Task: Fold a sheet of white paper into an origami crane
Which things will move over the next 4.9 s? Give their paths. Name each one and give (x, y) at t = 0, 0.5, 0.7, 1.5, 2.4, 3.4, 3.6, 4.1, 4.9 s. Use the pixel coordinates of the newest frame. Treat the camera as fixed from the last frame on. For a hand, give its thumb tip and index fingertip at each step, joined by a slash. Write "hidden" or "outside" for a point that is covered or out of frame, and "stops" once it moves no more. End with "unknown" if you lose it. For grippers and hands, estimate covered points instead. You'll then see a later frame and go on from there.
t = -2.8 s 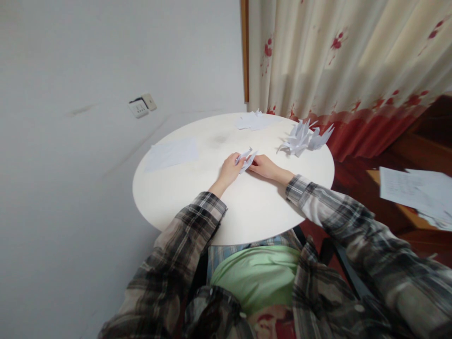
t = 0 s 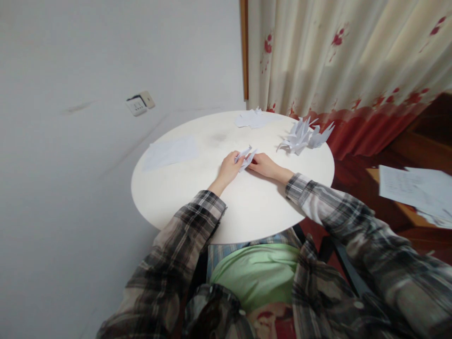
right hand: (246, 164)/(245, 165) (247, 164)/(245, 165) (247, 164)/(245, 165) (246, 164)/(245, 165) (248, 166)/(245, 167) (250, 159)/(250, 163) (250, 157)/(250, 158) (250, 153)/(250, 155) (250, 158)/(250, 159)

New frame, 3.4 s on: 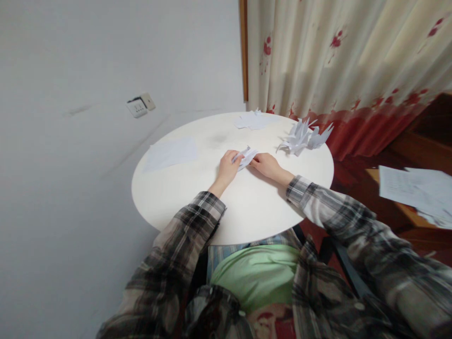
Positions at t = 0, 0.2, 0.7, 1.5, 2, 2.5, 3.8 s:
left hand: (241, 156)/(244, 158) (241, 156)/(243, 158) (240, 158)/(243, 158) (239, 153)/(238, 162) (239, 153)/(241, 146) (234, 149)/(239, 149) (233, 148)/(236, 149)

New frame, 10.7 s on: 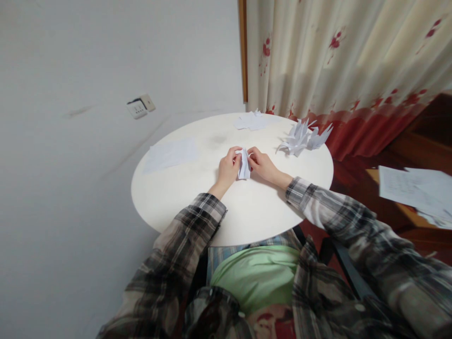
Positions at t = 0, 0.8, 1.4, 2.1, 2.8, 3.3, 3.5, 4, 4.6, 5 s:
right hand: (247, 159)/(245, 157) (248, 161)/(245, 158) (249, 161)/(243, 146) (248, 162)/(243, 149) (247, 161)/(243, 153) stops

